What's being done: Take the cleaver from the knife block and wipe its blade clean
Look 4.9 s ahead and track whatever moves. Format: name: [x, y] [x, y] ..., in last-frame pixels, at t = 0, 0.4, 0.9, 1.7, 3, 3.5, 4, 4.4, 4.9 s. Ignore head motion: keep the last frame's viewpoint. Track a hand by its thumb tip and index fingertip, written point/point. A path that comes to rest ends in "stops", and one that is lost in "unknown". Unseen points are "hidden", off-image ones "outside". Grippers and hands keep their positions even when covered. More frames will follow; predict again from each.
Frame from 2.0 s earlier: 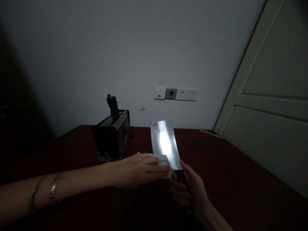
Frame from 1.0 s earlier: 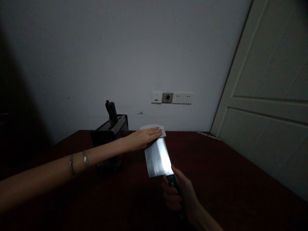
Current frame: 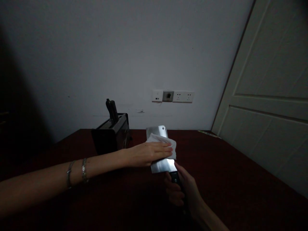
steel cleaver with black handle: [162, 158] [160, 161] [167, 151] [168, 151] [163, 148] [159, 146] [154, 148] [156, 149] [152, 140]
white and black wiping cloth: [162, 147] [156, 133] [148, 126] [151, 172] [137, 174] stops
left hand: [156, 157]/[173, 154] [151, 142]/[166, 139] [146, 129]/[152, 123] [152, 161]/[148, 168] [161, 163]/[162, 182] [152, 163]/[159, 169] [148, 155]/[155, 171] [149, 155]/[154, 176] [145, 145]/[147, 161]
right hand: [174, 165]/[171, 180] [171, 165]/[170, 180] [175, 158]/[174, 172] [176, 158]/[175, 171] [163, 152]/[161, 161] [158, 152]/[155, 162] [151, 156]/[150, 166] [161, 156]/[152, 168] [158, 178]/[154, 170]

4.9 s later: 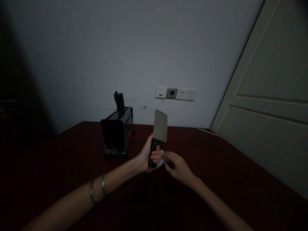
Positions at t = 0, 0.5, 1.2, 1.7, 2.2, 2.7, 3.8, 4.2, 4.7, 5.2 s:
steel cleaver with black handle: [160, 131] [158, 131] [155, 140] [159, 142] [157, 139] [162, 143] [162, 141] [165, 144] [165, 145] [163, 140]
white and black wiping cloth: [158, 162] [160, 155] [174, 128] [158, 123] [156, 139] [159, 138] [163, 139] [164, 121] [163, 124] [163, 117]
left hand: [152, 135]/[156, 148] [150, 136]/[152, 148] [148, 147]/[148, 159] [151, 149]/[149, 163] [149, 149]/[150, 162] [153, 151]/[153, 166] [153, 149]/[152, 164] [154, 150]/[153, 167] [155, 151]/[154, 168] [152, 148]/[154, 164]
right hand: [165, 164]/[161, 157] [157, 161]/[153, 160] [176, 125]/[174, 125] [160, 126]/[156, 123] [156, 147]/[151, 145] [159, 140]/[155, 140] [164, 140]/[164, 141] [167, 123]/[165, 125] [168, 125]/[166, 126] [167, 121]/[161, 119]

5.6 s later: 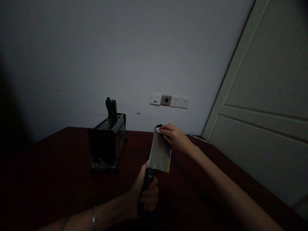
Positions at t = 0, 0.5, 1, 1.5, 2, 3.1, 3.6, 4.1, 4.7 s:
steel cleaver with black handle: [159, 156] [159, 156] [158, 151] [159, 148] [157, 146] [159, 147] [157, 148] [157, 148] [158, 144]
white and black wiping cloth: [160, 130] [166, 131] [153, 142] [158, 151] [157, 151] [155, 155] [153, 155] [155, 156] [154, 151]
left hand: [147, 164]/[149, 188] [146, 164]/[149, 186] [147, 160]/[149, 181] [148, 158]/[149, 180] [147, 156]/[149, 176] [148, 158]/[150, 177] [148, 159]/[150, 177] [149, 158]/[148, 176] [151, 152]/[152, 165]
right hand: [164, 134]/[157, 132] [170, 136]/[162, 133] [156, 151]/[149, 146] [159, 155]/[152, 153] [158, 154]/[153, 156] [157, 158]/[152, 163] [156, 159]/[152, 163] [157, 158]/[150, 158] [155, 153]/[149, 153]

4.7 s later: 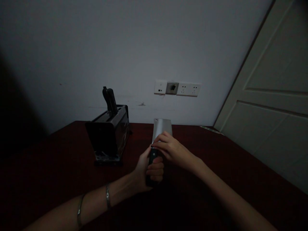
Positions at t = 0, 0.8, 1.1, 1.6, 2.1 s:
steel cleaver with black handle: [161, 137] [161, 138] [161, 138] [165, 139] [168, 141]
left hand: [153, 146]/[154, 161] [153, 147]/[155, 162] [154, 147]/[155, 164] [156, 150]/[157, 166] [159, 151]/[159, 170]
right hand: [157, 148]/[151, 147] [157, 148]/[153, 148] [161, 148]/[154, 150] [159, 149]/[154, 152] [160, 151]/[156, 156]

